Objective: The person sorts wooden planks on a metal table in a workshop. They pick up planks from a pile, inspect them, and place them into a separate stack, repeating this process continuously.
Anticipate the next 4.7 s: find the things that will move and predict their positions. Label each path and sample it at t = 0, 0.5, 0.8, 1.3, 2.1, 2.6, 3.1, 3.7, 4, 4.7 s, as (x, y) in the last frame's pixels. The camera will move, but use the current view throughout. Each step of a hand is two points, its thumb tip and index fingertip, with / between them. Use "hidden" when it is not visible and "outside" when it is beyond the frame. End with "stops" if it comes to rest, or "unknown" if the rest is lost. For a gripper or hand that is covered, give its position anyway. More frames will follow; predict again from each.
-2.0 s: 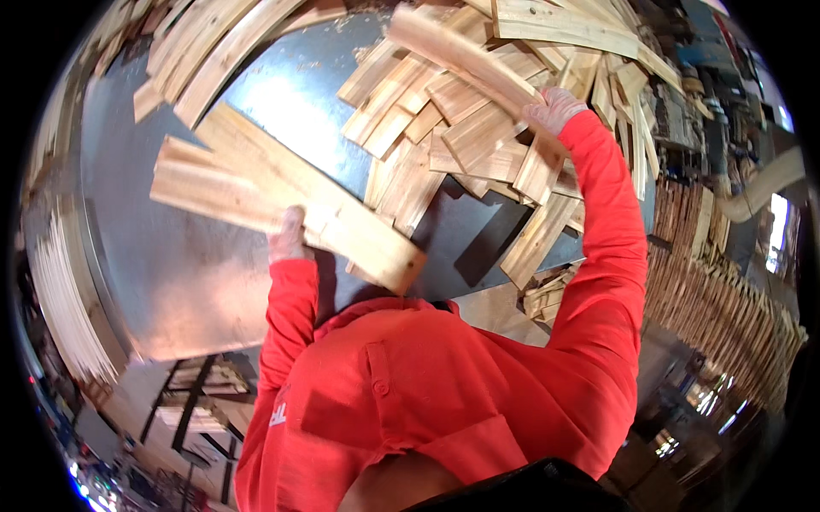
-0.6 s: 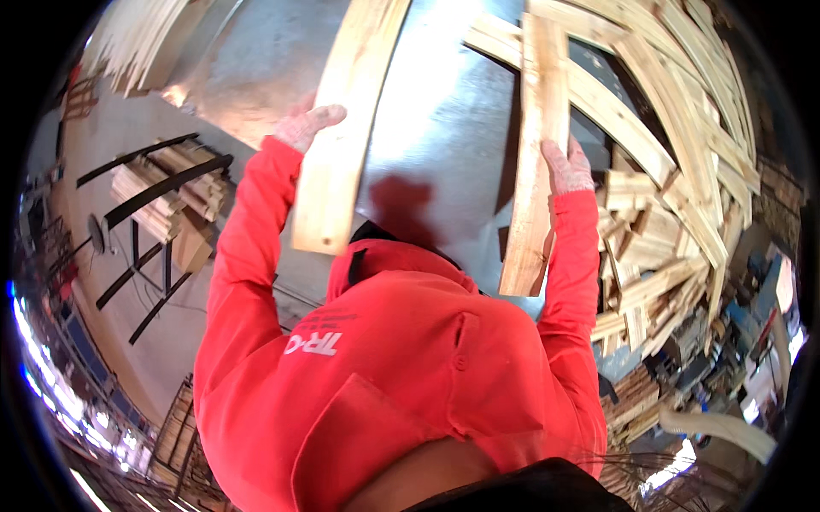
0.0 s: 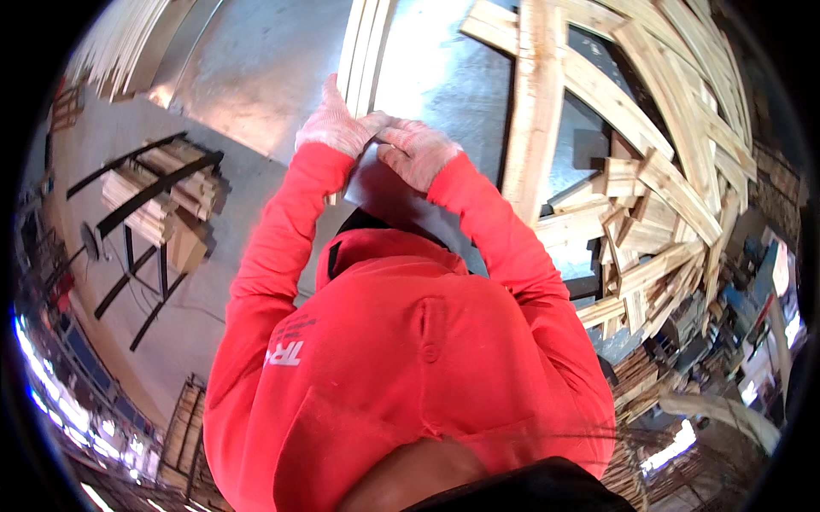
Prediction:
bundle of wooden planks: (363, 70) outside outside hidden hidden hidden hidden hidden hidden hidden
wooden plank: (536, 109) (539, 90) (391, 56) (148, 163) (146, 218) hidden hidden hidden hidden hidden
bundle of wooden planks: hidden hidden hidden hidden hidden (565, 69) outside (497, 68) (478, 50) (458, 49)
wooden plank: hidden hidden hidden hidden hidden hidden hidden (652, 128) (591, 123) (560, 119)
left hand: (373, 106)/(337, 81) (198, 51)/(181, 32) (182, 41)/(163, 22) (152, 211)/(143, 197) (158, 228)/(164, 229) (252, 212)/(259, 206) (484, 119)/(483, 95) (488, 114)/(490, 106) (483, 93)/(466, 89) (450, 87)/(443, 78)
right hand: (394, 147)/(397, 113) (507, 153)/(553, 122) (438, 156)/(446, 90) (205, 27)/outside (229, 179)/(232, 169) (539, 88)/(583, 60) (472, 66)/(489, 32) (651, 135)/(674, 107) (560, 152)/(568, 117) (515, 170)/(522, 153)

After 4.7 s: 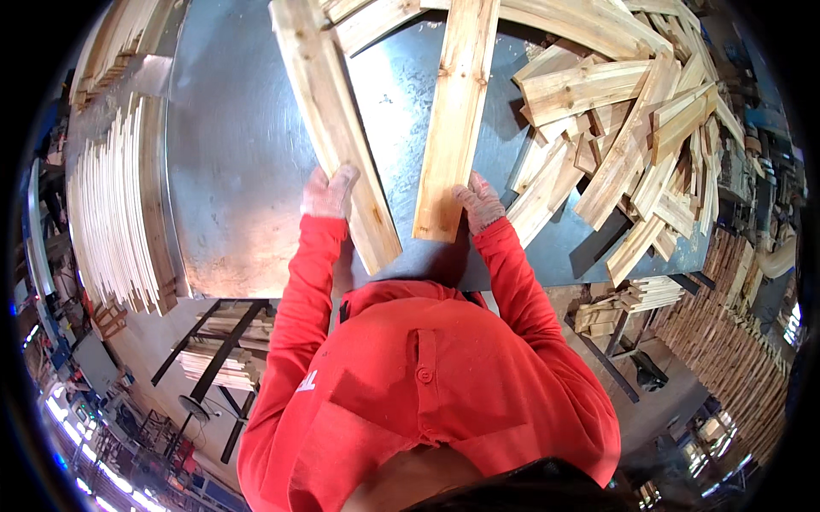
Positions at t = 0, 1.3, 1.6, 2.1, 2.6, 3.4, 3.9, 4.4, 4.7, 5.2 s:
bundle of wooden planks: (333, 134) (379, 134) (385, 123) (395, 128) (314, 168) (298, 173) (286, 178) (276, 169) (240, 215) (229, 207)
pair of wooden planks: hidden (658, 135) (642, 132) (583, 141) (341, 167) hidden hidden hidden hidden hidden
wooden plank: hidden (592, 155) (592, 155) (592, 155) (592, 155) (568, 128) (351, 123) (293, 165) hidden hidden
wooden plank: hidden hidden hidden hidden hidden (546, 73) (546, 73) (460, 108) (413, 146) (371, 145)
left hand: (350, 168)/(344, 162) (385, 182)/(379, 167) (394, 182)/(385, 163) (407, 190)/(398, 169) (340, 207)/(297, 197) (328, 219)/(272, 194) (306, 238)/(260, 217) (302, 247)/(247, 233) (262, 258)/(214, 248) (253, 258)/(207, 246)
right hand: (454, 184)/(454, 163) (623, 154)/(671, 175) (614, 147)/(646, 160) (573, 220)/(556, 188) (345, 243)/(347, 214) (551, 207)/(603, 180) (346, 162)/(372, 129) (466, 141)/(465, 76) (484, 212)/(491, 158) (389, 236)/(406, 186)

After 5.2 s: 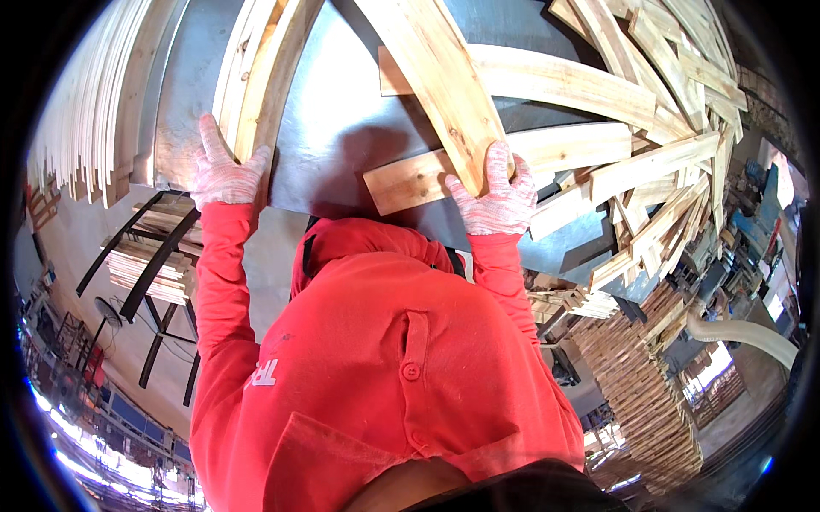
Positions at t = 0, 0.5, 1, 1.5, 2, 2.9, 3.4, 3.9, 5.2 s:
bundle of wooden planks: (256, 77) (277, 26) (273, 37) (258, 64) (270, 45) (250, 67) (250, 67) (268, 66) outside
wooden plank: (512, 156) (512, 156) (506, 161) (301, 70) hidden hidden hidden hidden hidden
wooden plank: (551, 79) (551, 79) (551, 79) (551, 79) (477, 77) hidden hidden hidden hidden
wooden plank: hidden hidden hidden hidden hidden (540, 103) (336, 27) (311, 53) hidden
wooden plank: hidden hidden hidden hidden hidden (678, 133) (623, 33) (444, 47) hidden
left hand: (262, 151)/(203, 119) (268, 150)/(209, 115) (264, 151)/(205, 118) (270, 147)/(205, 114) (275, 153)/(214, 121) (429, 158)/(408, 109) (320, 138)/(291, 117) (275, 129)/(207, 111) (308, 15)/(269, 1)

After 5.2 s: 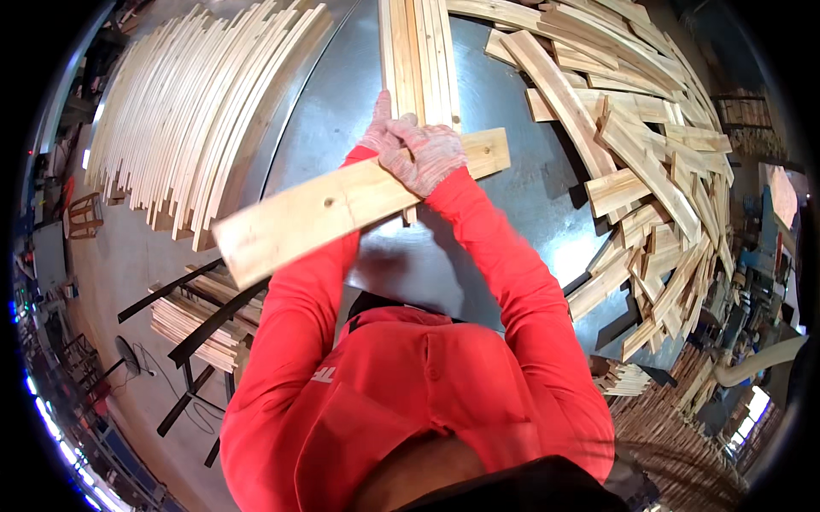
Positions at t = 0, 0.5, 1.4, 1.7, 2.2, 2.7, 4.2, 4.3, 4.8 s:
bundle of wooden planks: (419, 83) (420, 117) (286, 137) (259, 114) (233, 94) hidden hidden hidden hidden
wooden plank: (361, 198) (476, 137) hidden hidden hidden hidden hidden hidden hidden
bundle of wooden planks: hidden hidden hidden hidden (572, 91) (561, 174) (545, 223) (546, 219) (554, 226)
left hand: (411, 136)/(369, 113) (425, 130)/(373, 103) (253, 130)/(235, 130) (224, 115)/(210, 115) (246, 147)/(227, 113) (511, 171)/(493, 161) (507, 187)/(488, 176) (507, 188)/(491, 176) (518, 195)/(500, 182)
right hand: (383, 166)/(389, 136) (461, 62)/(466, 29) (285, 143)/(331, 113) (254, 133)/(298, 103) (551, 128)/(565, 108) (633, 196)/(650, 162) (611, 208)/(650, 203) (615, 228)/(653, 221) (597, 191)/(620, 141)

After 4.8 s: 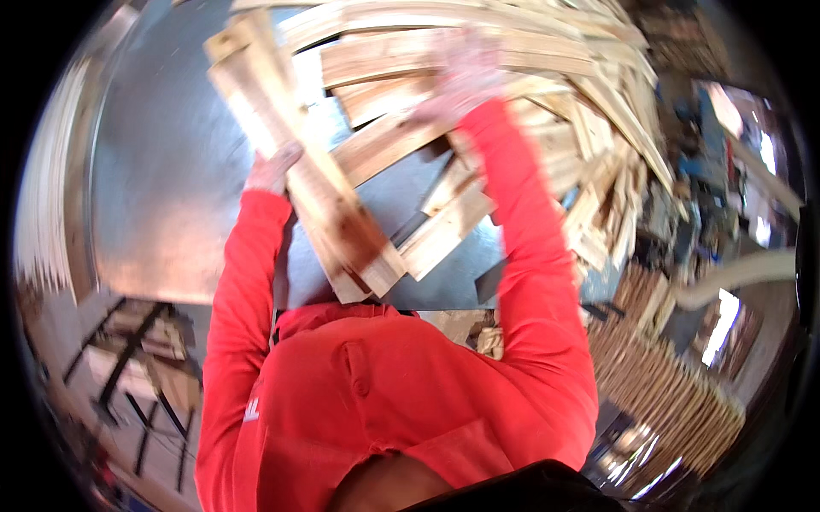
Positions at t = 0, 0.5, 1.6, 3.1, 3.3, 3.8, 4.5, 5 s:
bundle of wooden planks: (305, 173) (159, 236) (154, 179) (85, 183) (86, 178) (113, 179) stops
wooden plank: (455, 54) (346, 142) (234, 162) hidden hidden hidden hidden hidden
pair of wooden planks: hidden hidden (427, 95) hidden (431, 72) (569, 93) (562, 85) hidden
bundle of wooden planks: hidden hidden hidden hidden hidden (459, 28) (396, 120) (373, 126)
left hand: (304, 144)/(293, 134) (139, 179)/(114, 173) (170, 214)/(129, 193) (102, 227)/(82, 220) (84, 248)/(61, 245) (371, 63)/(390, 5) (414, 175)/(410, 167) (380, 173)/(365, 161)
right hand: (414, 109)/(436, 35) (411, 118)/(414, 98) (230, 219)/(239, 192) (176, 249)/(177, 207) (353, 107)/(405, 89) (504, 109)/(553, 121) (497, 112)/(546, 94) (391, 177)/(420, 162)

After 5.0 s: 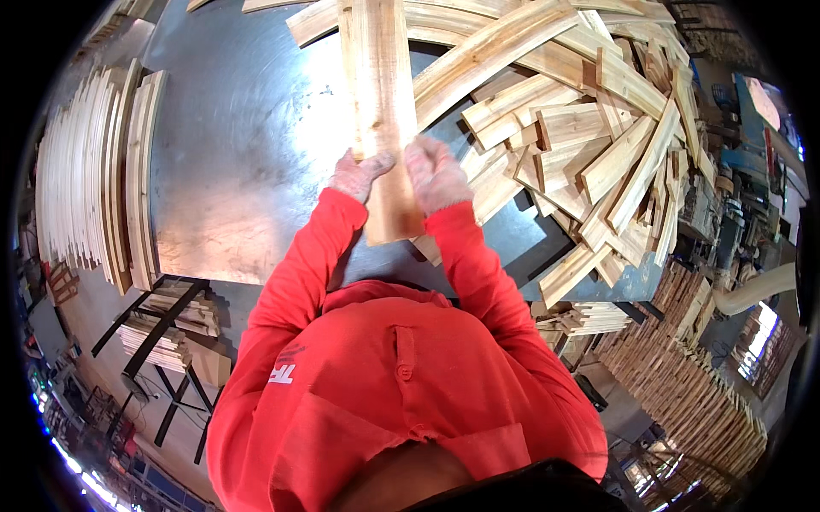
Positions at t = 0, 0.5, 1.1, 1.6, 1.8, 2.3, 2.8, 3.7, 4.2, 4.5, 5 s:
bundle of wooden planks: (141, 179) (141, 179) (141, 179) (141, 179) (141, 179) (141, 179) (141, 179) (136, 158) hidden hidden hidden
bundle of wooden planks: (381, 109) (298, 110) (249, 131) (258, 131) (245, 143) (241, 186) (225, 161) (189, 161) (128, 173) (132, 197) (132, 197)
wooden plank: hidden hidden hidden outside (415, 60) (308, 159) (236, 146) hidden hidden hidden hidden
wooden plank: hidden hidden hidden (566, 21) (475, 76) (346, 141) (293, 143) (293, 143) (293, 143) (277, 154) (127, 376)
left hand: (390, 155)/(379, 144) (316, 182)/(269, 152) (258, 213)/(239, 191) (266, 204)/(245, 186) (255, 206)/(229, 186) (250, 233)/(222, 210) (259, 244)/(205, 223) (157, 222)/(129, 201) (146, 222)/(120, 198) (205, 236)/(180, 194) (149, 377)/(142, 379)
right hand: (398, 158)/(434, 143) (299, 210)/(298, 188) (499, 11)/outside outside outside (328, 111)/(343, 104) (243, 176)/(257, 153) (199, 221)/(224, 164) (205, 184)/(220, 139) (251, 165)/(305, 128) (188, 187)/(203, 152)

